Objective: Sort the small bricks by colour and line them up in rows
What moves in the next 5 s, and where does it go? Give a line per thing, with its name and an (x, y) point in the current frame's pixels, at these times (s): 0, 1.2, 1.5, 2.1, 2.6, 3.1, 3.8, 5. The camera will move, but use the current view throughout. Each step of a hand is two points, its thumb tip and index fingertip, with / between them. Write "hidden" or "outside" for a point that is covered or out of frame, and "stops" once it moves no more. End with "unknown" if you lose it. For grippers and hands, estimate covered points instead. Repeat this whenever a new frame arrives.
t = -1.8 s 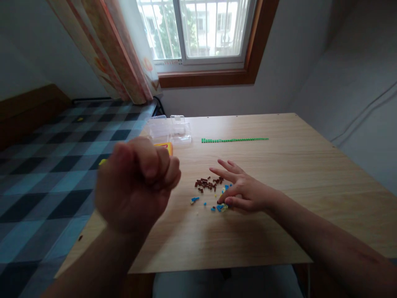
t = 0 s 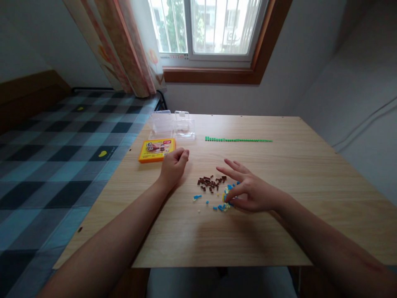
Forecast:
right hand: (231, 202)/(225, 202) (226, 185)/(222, 186) (226, 192)/(223, 194) (229, 196)/(225, 197) (229, 190)/(225, 191) (227, 200)/(225, 199) (227, 201)/(224, 201) (225, 181)/(220, 180)

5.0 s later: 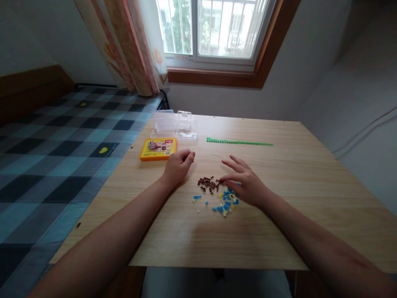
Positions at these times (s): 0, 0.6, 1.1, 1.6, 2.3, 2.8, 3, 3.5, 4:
left hand: (194, 154)/(190, 165) (193, 154)/(189, 165) (194, 154)/(190, 165) (194, 155)/(190, 165) (195, 155)/(191, 165) (195, 155)/(191, 165) (195, 155)/(191, 165) (199, 161)/(192, 170) (211, 182)/(213, 169)
right hand: (226, 183)/(221, 181) (234, 196)/(232, 200) (233, 186)/(223, 182) (242, 198)/(239, 202) (236, 195)/(233, 197) (234, 195)/(233, 199) (234, 194)/(232, 198) (230, 183)/(229, 185) (232, 174)/(228, 175)

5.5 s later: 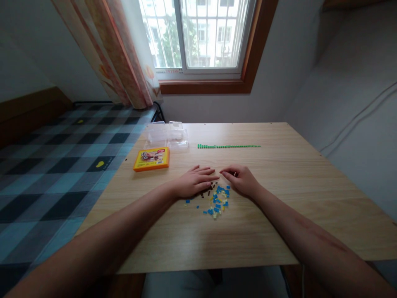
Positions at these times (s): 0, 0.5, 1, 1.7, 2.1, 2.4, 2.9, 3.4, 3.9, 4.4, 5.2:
pile of small brown bricks: (207, 190) (209, 186) (207, 184) (205, 181) (208, 180) (209, 178) (205, 179) stops
pile of blue and yellow bricks: (218, 201) (218, 201) (218, 201) (218, 201) (218, 201) (218, 201) (218, 201) (218, 202) (227, 199) (227, 202) (220, 200)
left hand: (211, 186)/(220, 178) (213, 193)/(221, 178) (215, 180)/(220, 172) (206, 195)/(214, 172) (213, 187)/(218, 171) (215, 179)/(219, 168) (183, 180)/(187, 189) (211, 192)/(215, 197) (230, 204)/(234, 197) (229, 206)/(234, 200) (228, 197)/(229, 200)
right hand: (223, 174)/(219, 175) (223, 174)/(219, 175) (223, 177)/(219, 178) (222, 180)/(218, 182) (225, 171)/(221, 172) (226, 170)/(222, 172) (218, 178)/(215, 180) (229, 166)/(226, 167) stops

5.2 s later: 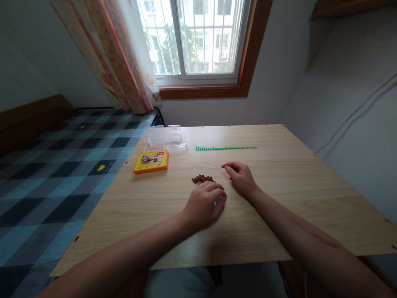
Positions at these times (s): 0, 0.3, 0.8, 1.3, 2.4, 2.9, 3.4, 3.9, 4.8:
pile of blue and yellow bricks: (217, 200) (211, 206) stops
long brown brick: hidden hidden hidden (198, 176) (199, 163) (198, 162) (198, 161) (196, 155) (196, 154)
left hand: (225, 197)/(225, 200) (193, 160)/(195, 162) (193, 173)/(196, 173) (189, 175)/(197, 177) (194, 168)/(198, 165) (189, 167)/(193, 168) (191, 162)/(191, 163) (193, 162)/(193, 161) (194, 163)/(194, 157)
right hand: (224, 167)/(221, 168) (226, 165)/(217, 172) (217, 166)/(213, 170) (215, 164)/(212, 167) (212, 164)/(209, 166) (200, 163)/(199, 166) (200, 162)/(199, 164) (199, 155)/(196, 156) (200, 155)/(196, 155)

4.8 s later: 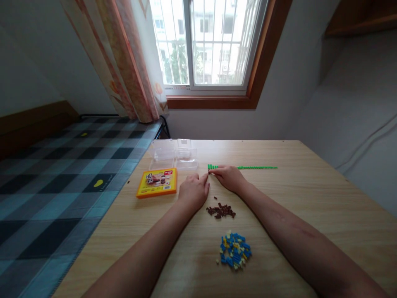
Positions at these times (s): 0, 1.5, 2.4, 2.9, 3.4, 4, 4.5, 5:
small brown brick: hidden hidden hidden hidden hidden (210, 212) (206, 214) (211, 196)
left hand: (208, 183)/(207, 175) (208, 183)/(207, 175) (208, 183)/(207, 175) (208, 183)/(207, 176) (210, 190)/(205, 194) (209, 212)/(204, 202) (204, 213)/(203, 203) (210, 196)/(206, 196)
right hand: (214, 173)/(209, 172) (215, 174)/(209, 172) (214, 174)/(209, 173) (215, 174)/(209, 171) (216, 183)/(219, 184) (221, 204)/(229, 197) (220, 199)/(228, 195) (220, 200)/(227, 195)

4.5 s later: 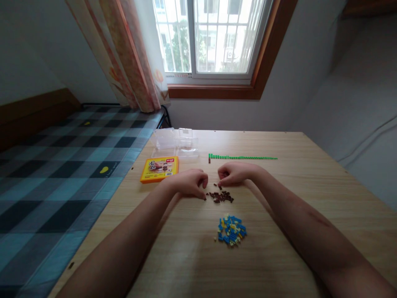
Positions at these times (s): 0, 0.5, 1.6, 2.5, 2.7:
small brown brick: (205, 199) (211, 183) (212, 175) stops
small brown brick: (220, 187) (219, 187) (216, 180) stops
left hand: (203, 198)/(203, 189) (209, 183)/(205, 183) (209, 176)/(209, 176) (213, 185)/(215, 186) (211, 186)/(215, 187)
right hand: (219, 186)/(227, 183) (219, 187)/(225, 183) (220, 181)/(215, 183) (220, 193)/(216, 196) (221, 187)/(217, 190)

